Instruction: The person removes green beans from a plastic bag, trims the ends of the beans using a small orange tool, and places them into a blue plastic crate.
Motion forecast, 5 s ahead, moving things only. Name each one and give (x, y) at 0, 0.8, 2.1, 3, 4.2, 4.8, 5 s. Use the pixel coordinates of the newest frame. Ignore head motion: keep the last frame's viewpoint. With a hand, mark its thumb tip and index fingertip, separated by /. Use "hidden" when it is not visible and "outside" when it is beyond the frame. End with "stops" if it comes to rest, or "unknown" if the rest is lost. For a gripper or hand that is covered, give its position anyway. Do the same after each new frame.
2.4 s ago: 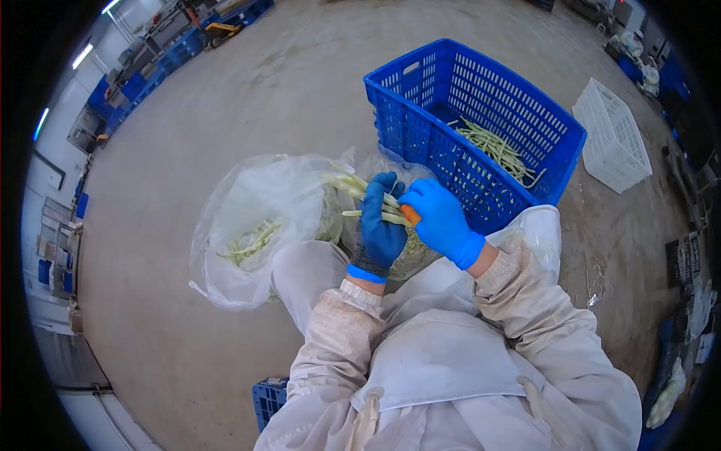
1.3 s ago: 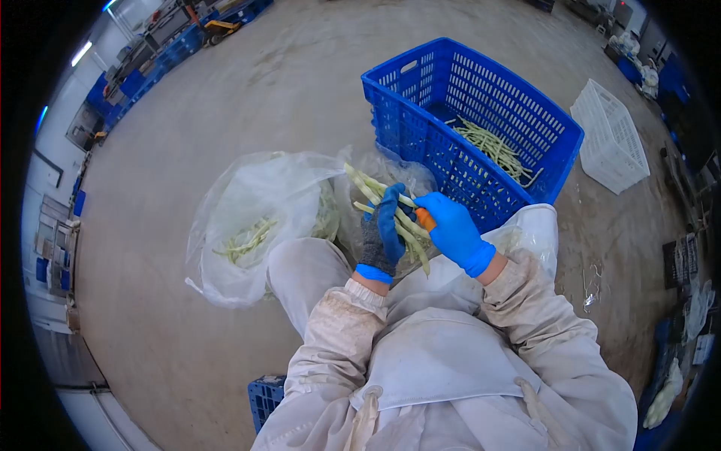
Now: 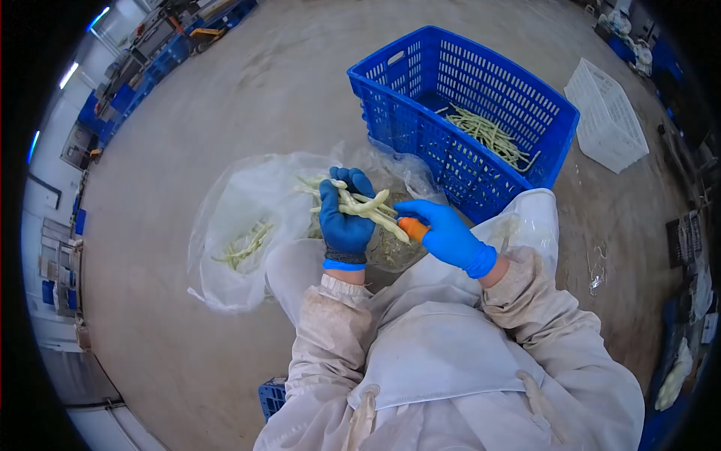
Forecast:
small orange trimming tool: (413, 229) (439, 215) (451, 209) (491, 183) hidden (460, 201) (457, 192)
bunch of green beans: (358, 205) (370, 212) (371, 215) (356, 203) (397, 205) (400, 209) (414, 216)
left hand: (323, 184)/(336, 173) (345, 189)/(362, 177) (350, 195)/(372, 183) (344, 178)/(351, 172) (376, 173)/(391, 154) (405, 196)/(412, 174) (428, 219)/(437, 192)
right hand: (405, 223)/(398, 211) (425, 206)/(416, 204) (443, 208)/(434, 190) (495, 176)/(492, 159) (419, 228)/(414, 218) (454, 191)/(453, 185) (453, 185)/(452, 179)

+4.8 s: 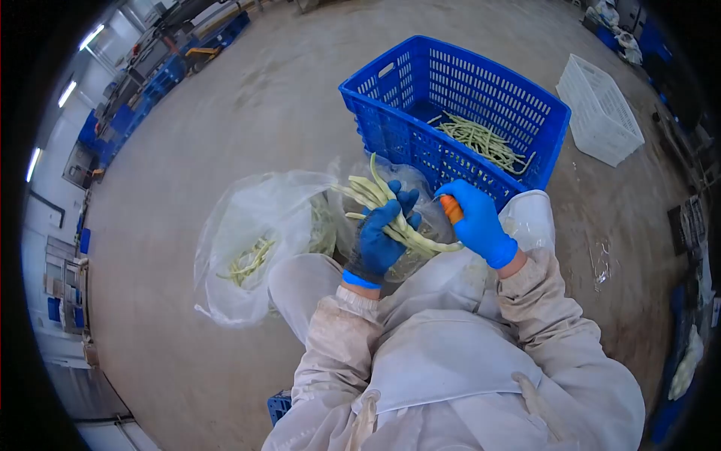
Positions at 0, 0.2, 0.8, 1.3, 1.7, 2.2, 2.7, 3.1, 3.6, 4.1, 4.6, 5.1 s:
small orange trimming tool: (451, 209) (447, 200) (442, 196) (439, 193) hidden hidden hidden hidden hidden (536, 101) (276, 232) (213, 142)
bunch of green beans: (394, 220) (408, 226) (361, 179) (490, 124) hidden hidden hidden hidden hidden hidden hidden hidden
white plastic bag of beans: (266, 241) (266, 241) (266, 241) (266, 241) (266, 241) (266, 241) (266, 241) (266, 241) (266, 241) (266, 241) (246, 246) (227, 236)
left hand: (396, 208)/(403, 186) (420, 228)/(428, 201) (350, 149)/(348, 137) (383, 61)/(388, 46) unknown
right hand: (444, 200)/(442, 194) (443, 193)/(441, 188) (444, 213)/(434, 201) (441, 192)/(435, 178) unknown

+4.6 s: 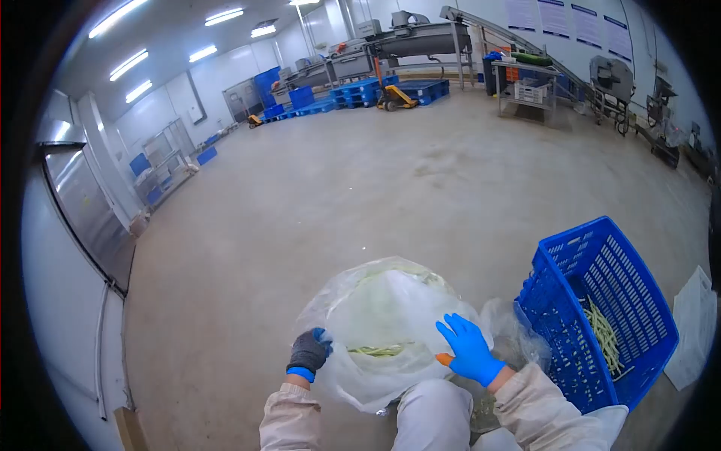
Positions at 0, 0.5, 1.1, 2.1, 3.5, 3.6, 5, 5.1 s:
small orange trimming tool: (444, 360) (451, 247) (424, 282) (404, 258) (414, 269) (412, 277) (568, 324) (593, 333)
bunch of green beans: hidden hidden hidden hidden hidden (360, 330) (484, 367) (506, 377)
white plastic bag of beans: (383, 329) (391, 325) (384, 318) (383, 312) (379, 326) (386, 332) (418, 334) (418, 334)
left hand: (332, 344)/(323, 334) (318, 315)/(319, 306) (360, 347)/(367, 323) (402, 317)/(392, 306) (359, 324)/(357, 307) (371, 324)/(372, 309) (490, 370)/(493, 346) (516, 381)/(518, 354)
right hand: (440, 354)/(437, 324) (447, 243)/(447, 237) (426, 293)/(414, 277) (398, 252)/(398, 252) (419, 264)/(417, 264) (416, 276)/(415, 278) (567, 314)/(555, 313) (593, 323)/(583, 324)

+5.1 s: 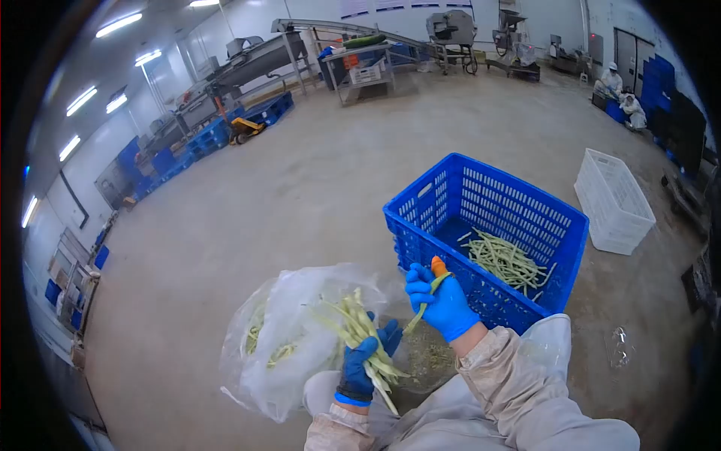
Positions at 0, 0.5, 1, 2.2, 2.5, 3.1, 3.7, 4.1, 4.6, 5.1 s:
small orange trimming tool: (439, 267) (477, 266) (443, 328) (422, 363) (422, 355) (452, 351) (431, 349) (488, 280) (469, 317) (454, 344)
bunch of green beans: (367, 342) (419, 345) (400, 339) (378, 342) (379, 341) (384, 353) (398, 349) (400, 344) (406, 342) (388, 340)
left hand: (374, 342)/(372, 318) (421, 338)/(426, 317) (414, 343)/(408, 319) (380, 340)/(378, 312) (386, 338)/(380, 314) (390, 365)/(398, 328) (406, 358)/(405, 329) (417, 353)/(412, 334) (424, 353)/(408, 335) (403, 344)/(395, 323)
right hand: (437, 259)/(418, 265) (480, 257)/(453, 261) (450, 323)/(428, 313) (416, 361)/(415, 350) (420, 353)/(419, 347) (451, 344)/(434, 328) (427, 347)/(419, 334) (482, 280)/(476, 259) (452, 321)/(440, 310) (447, 342)/(442, 342)

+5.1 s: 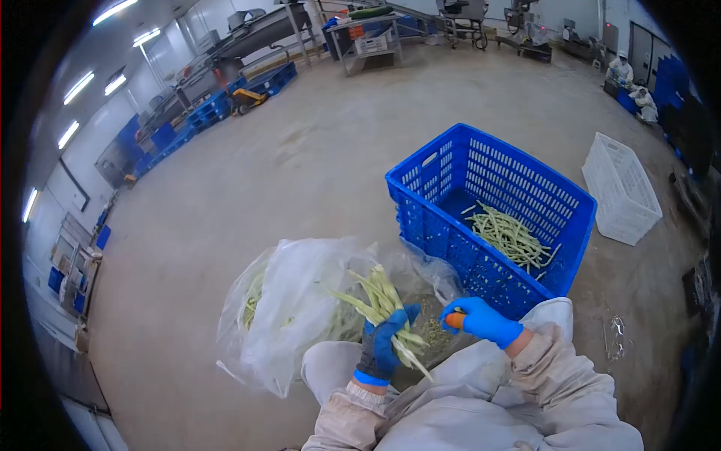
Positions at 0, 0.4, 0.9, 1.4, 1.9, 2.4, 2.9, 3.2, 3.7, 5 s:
small orange trimming tool: (455, 320) (421, 327) (460, 316) (449, 323) (455, 332) (450, 355) (458, 343) (452, 341) (447, 343) (433, 345)
bunch of green beans: (386, 313) (387, 311) (374, 317) (405, 323) (383, 314) (403, 322) (415, 326) (417, 327) (407, 333) (368, 330)
left hand: (402, 318)/(395, 296) (401, 312)/(391, 291) (383, 310)/(375, 293) (415, 319)/(409, 305) (393, 310)/(386, 300) (408, 319)/(416, 303) (429, 341)/(424, 322) (442, 341)/(433, 323) (422, 341)/(419, 317) (366, 336)/(374, 302)
right hand: (448, 318)/(443, 318) (418, 325)/(413, 313) (448, 322)/(442, 320) (441, 320)/(435, 328) (447, 333)/(442, 335) (446, 360)/(441, 354) (454, 340)/(449, 336) (444, 339)/(441, 337) (437, 342)/(435, 340) (431, 333)/(424, 308)

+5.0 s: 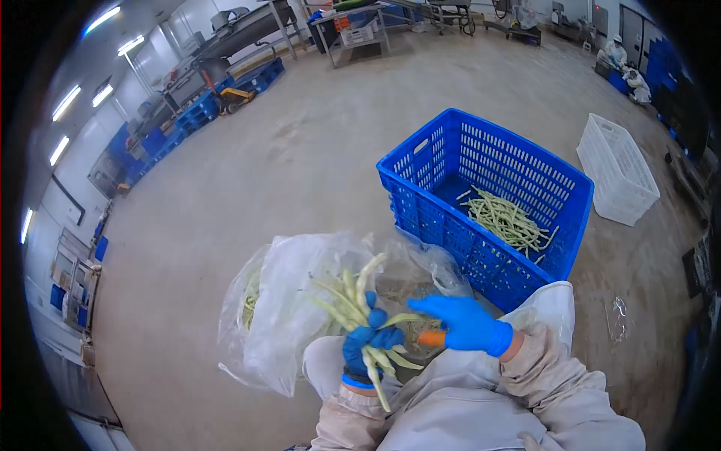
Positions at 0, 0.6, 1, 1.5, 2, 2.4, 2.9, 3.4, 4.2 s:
small orange trimming tool: (433, 337) (450, 277) (454, 279) (450, 286) (495, 304) (524, 277) (412, 329) (435, 322) (495, 223)
bunch of green beans: (364, 325) (393, 326) (397, 318) (405, 321) (346, 316) (325, 311) (360, 306) (366, 308) (380, 321)
left hand: (363, 331)/(369, 295) (392, 337)/(404, 308) (410, 322)/(403, 305) (418, 326)/(413, 309) (345, 308)/(340, 293) (317, 300)/(312, 290) (357, 296)/(353, 281) (372, 298)/(368, 287) (389, 325)/(391, 304)
right hand: (430, 325)/(421, 299) (444, 275)/(435, 256) (447, 277)/(437, 263) (440, 282)/(431, 277) (483, 302)/(476, 303) (510, 274)/(500, 274) (408, 322)/(397, 306) (425, 322)/(414, 313) (492, 221)/(490, 216)

